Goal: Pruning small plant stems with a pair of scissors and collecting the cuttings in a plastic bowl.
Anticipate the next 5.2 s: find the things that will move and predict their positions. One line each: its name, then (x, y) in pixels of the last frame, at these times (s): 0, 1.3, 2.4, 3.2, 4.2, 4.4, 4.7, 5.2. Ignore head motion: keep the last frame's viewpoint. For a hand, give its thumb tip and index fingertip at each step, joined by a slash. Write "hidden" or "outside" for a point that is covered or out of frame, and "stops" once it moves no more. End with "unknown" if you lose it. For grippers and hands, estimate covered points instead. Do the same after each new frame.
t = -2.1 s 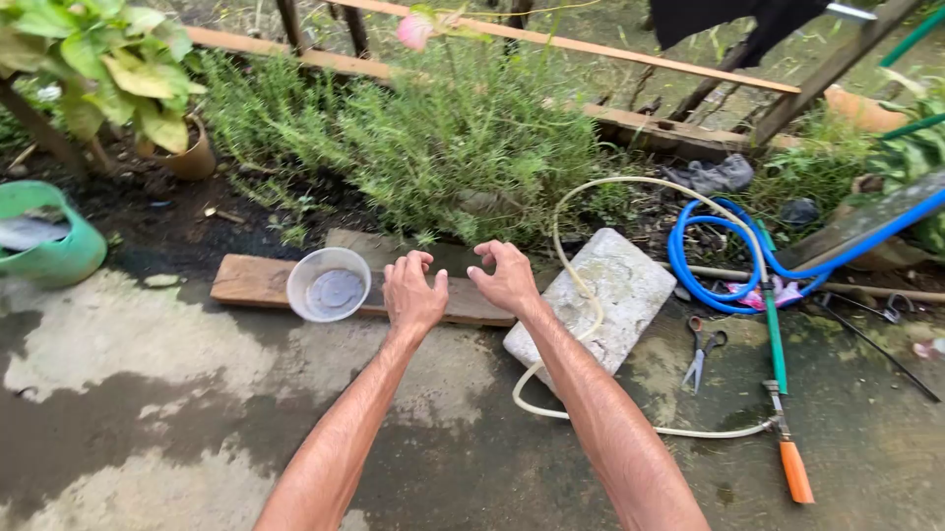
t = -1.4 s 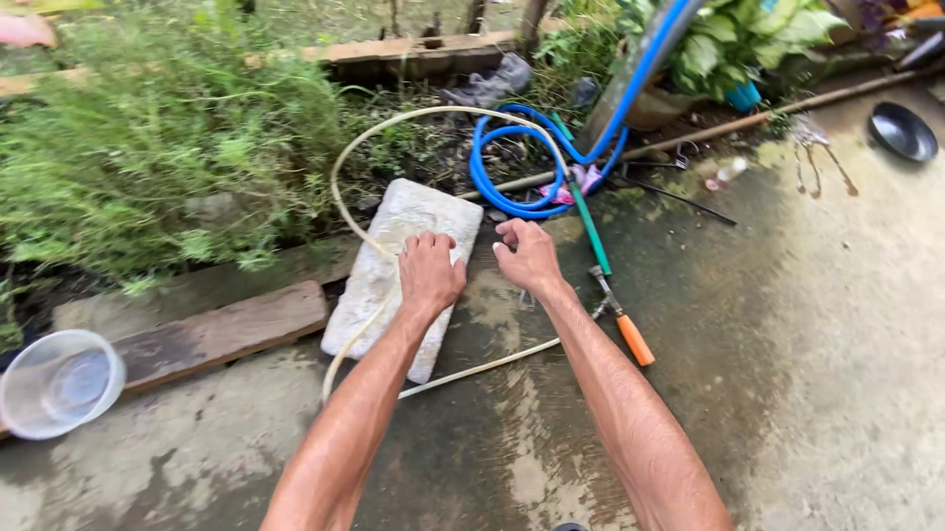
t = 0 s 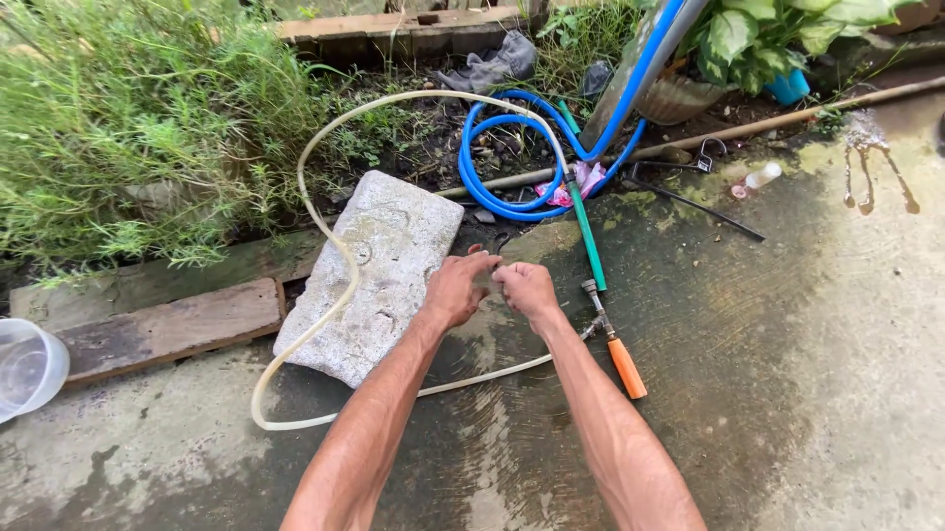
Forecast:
black-handled scissors: (489, 258) outside outside outside outside outside outside outside
left hand: (482, 292)/(499, 263) outside outside outside outside outside outside outside
right hand: (497, 277)/(500, 285) outside outside outside outside outside outside outside

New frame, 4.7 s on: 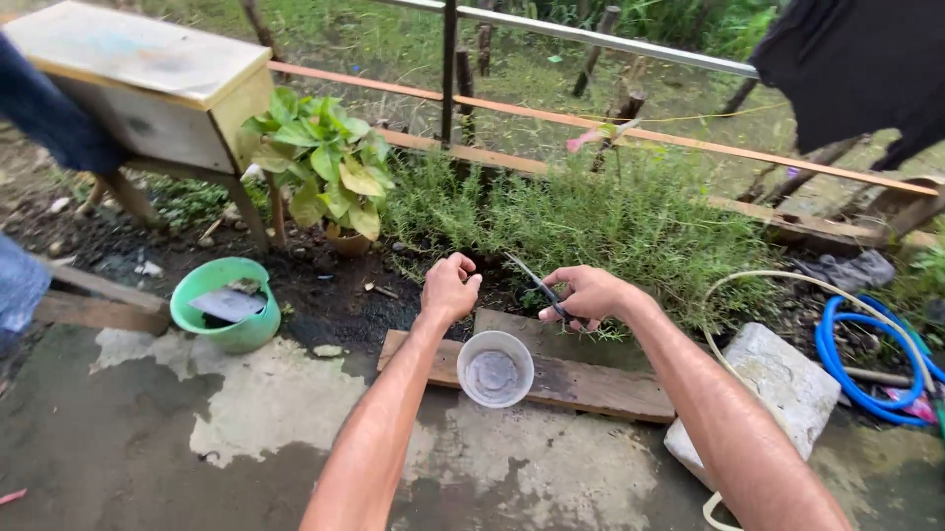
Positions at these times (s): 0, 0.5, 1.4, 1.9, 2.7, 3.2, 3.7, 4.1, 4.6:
black-handled scissors: (548, 292) (513, 254) (549, 255) (553, 267) (571, 260) (567, 261) (574, 219) (627, 192) (667, 181)
left hand: (478, 278)/(471, 271) (447, 266)/(441, 257) (473, 243)/(469, 238) (493, 254)/(493, 248) (502, 272)/(501, 258) (507, 258)/(507, 257) (494, 245)/(494, 245) (499, 241)/(497, 236) (513, 231)/(514, 218)
right hand: (545, 320)/(543, 290) (507, 276)/(506, 256) (555, 288)/(550, 266) (560, 302)/(547, 280) (564, 277)/(576, 247) (561, 281)/(569, 252) (568, 242)/(563, 221) (621, 210)/(613, 190) (656, 198)/(654, 173)

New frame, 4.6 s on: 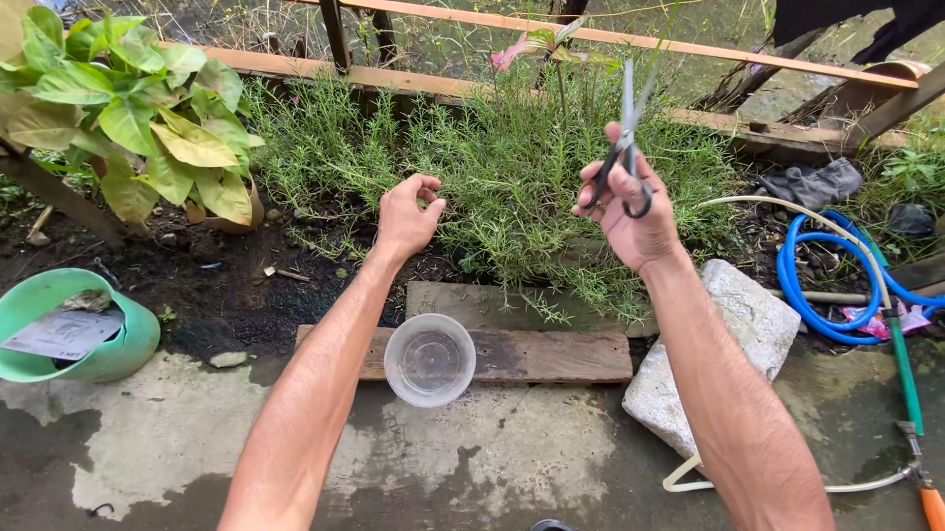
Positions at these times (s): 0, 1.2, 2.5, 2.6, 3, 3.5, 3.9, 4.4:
black-handled scissors: (626, 140) (438, 254) (434, 285) (434, 292) (419, 291) (367, 312) (329, 312) (322, 315)
small green stem cutting: hidden hidden hidden hidden hidden (319, 266) (297, 269) (288, 284)
left hand: (439, 203)/(440, 186) (370, 242)/(365, 231) (397, 307)/(386, 288) (400, 303)/(390, 288) (396, 297)/(389, 293) (310, 270)/(309, 267) (291, 282)/(289, 275) (289, 286)/(289, 281)
right hand: (612, 168)/(609, 126) (438, 285)/(438, 257) (438, 318)/(435, 289) (440, 323)/(438, 294) (423, 323)/(421, 293) (364, 343)/(362, 322) (314, 331)/(320, 323) (310, 338)/(312, 321)

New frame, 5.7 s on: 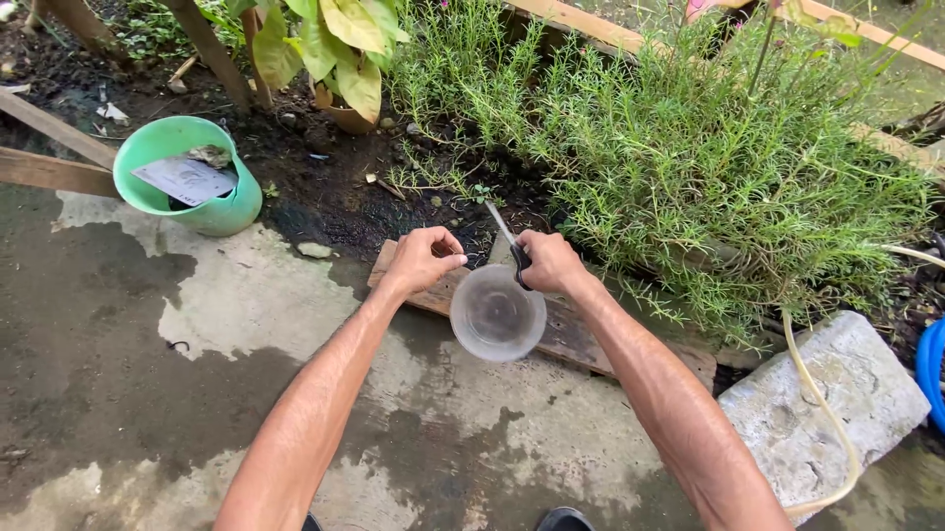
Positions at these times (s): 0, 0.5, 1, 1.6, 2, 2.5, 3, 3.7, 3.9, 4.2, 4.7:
black-handled scissors: (514, 245) (459, 219) (374, 229) (322, 265) (322, 273) (353, 266) (410, 258) (500, 235) (508, 222) (523, 221) (525, 190)
clear plastic bowl: (498, 313) (407, 255) (320, 256) stops
small green stem cutting: (467, 257) (372, 239) (304, 243) (302, 240) (311, 249) (315, 263) stops
left hand: (463, 262)/(464, 252) (359, 244)/(360, 238) (287, 251)/(285, 245) (287, 246)/(285, 240) (300, 254)/(298, 247) (310, 270)/(305, 250) (362, 239)/(365, 229) (495, 179)/(486, 170) (509, 157)/(502, 145) (514, 163)/(508, 152) (535, 138)/(530, 132)
right hand: (522, 276)/(516, 255) (447, 244)/(455, 227) (351, 252)/(371, 235) (313, 295)/(318, 276) (314, 301)/(320, 285) (339, 290)/(350, 276) (400, 293)/(404, 265) (477, 282)/(483, 235) (487, 281)/(492, 227) (512, 270)/(521, 212) (504, 224)/(520, 179)

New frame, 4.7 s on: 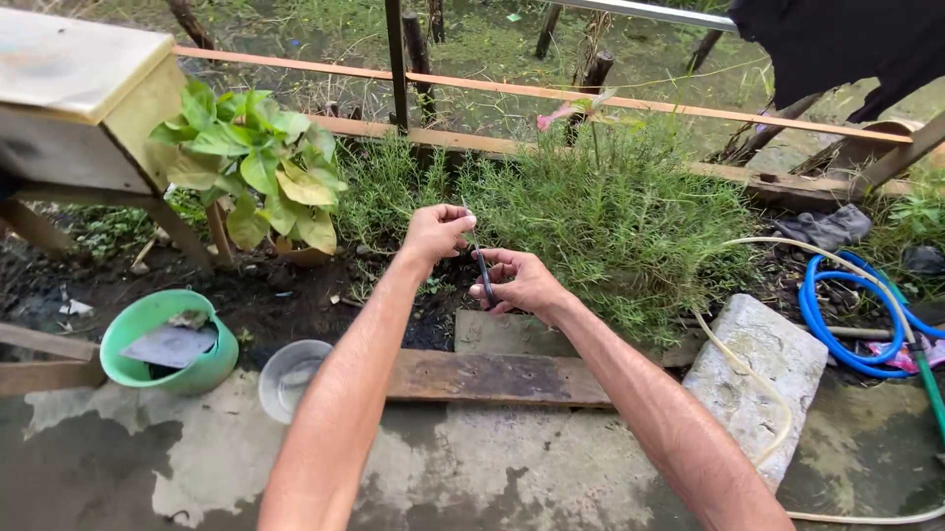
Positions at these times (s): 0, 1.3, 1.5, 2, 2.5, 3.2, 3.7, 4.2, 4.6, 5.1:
black-handled scissors: (480, 261) (400, 306) (403, 302) (405, 298) (403, 301) (390, 298) stops
left hand: (475, 220)/(469, 216) (363, 296)/(363, 284) (365, 288)/(363, 285) (368, 281)/(366, 271) (371, 283)/(365, 272) (361, 279)/(362, 269) (374, 290)/(372, 277) (368, 281)/(365, 276) (366, 278)/(364, 274) (361, 278)/(358, 273)
right hand: (471, 292)/(473, 254) (393, 326)/(397, 315) (398, 322)/(400, 312) (401, 318)/(400, 306) (397, 322)/(397, 310) (378, 317)/(380, 306) (375, 317)/(380, 305) stops

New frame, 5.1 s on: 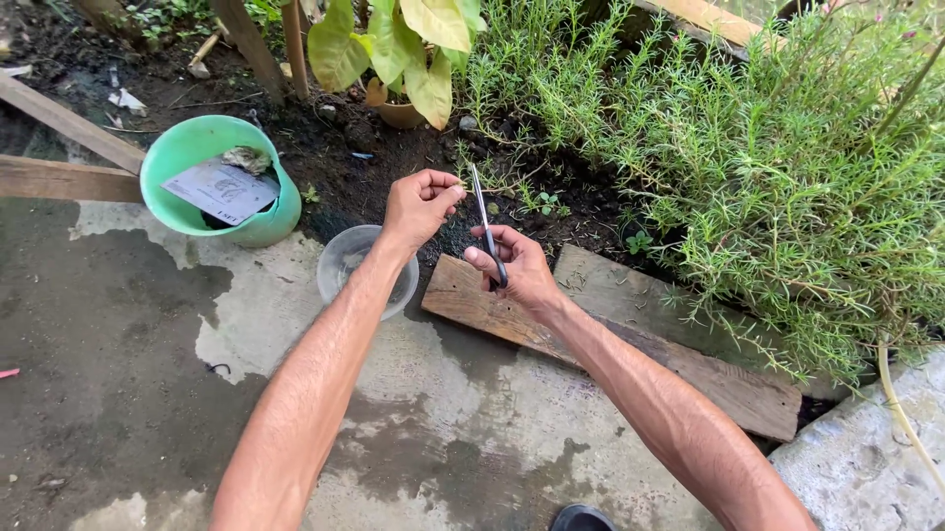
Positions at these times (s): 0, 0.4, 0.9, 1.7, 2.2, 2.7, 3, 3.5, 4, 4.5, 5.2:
black-handled scissors: (489, 233) (461, 256) (395, 296) (435, 279) (488, 260) (479, 263) (473, 264) (493, 269) (496, 271) (498, 262) (513, 241)
small leafy green sprig: (465, 184) (430, 198) (343, 256) (351, 263) stops
left hand: (461, 190)/(459, 181) (423, 203)/(424, 192) (339, 257)/(341, 247) (386, 232)/(393, 222) (434, 202)/(441, 168) (440, 207)/(442, 198) (433, 217)/(447, 170) (458, 229)/(453, 221) (464, 216)/(476, 204) (466, 217)/(471, 210) (473, 205)/(477, 198)
right hand: (466, 253)/(472, 234) (438, 278)/(444, 255) (376, 329)/(385, 303) (417, 310)/(428, 288) (467, 281)/(474, 265) (459, 284)/(465, 270) (453, 286)/(460, 270) (472, 293)/(479, 275) (474, 296)/(481, 279) (478, 284)/(484, 267) (486, 261)/(495, 242)

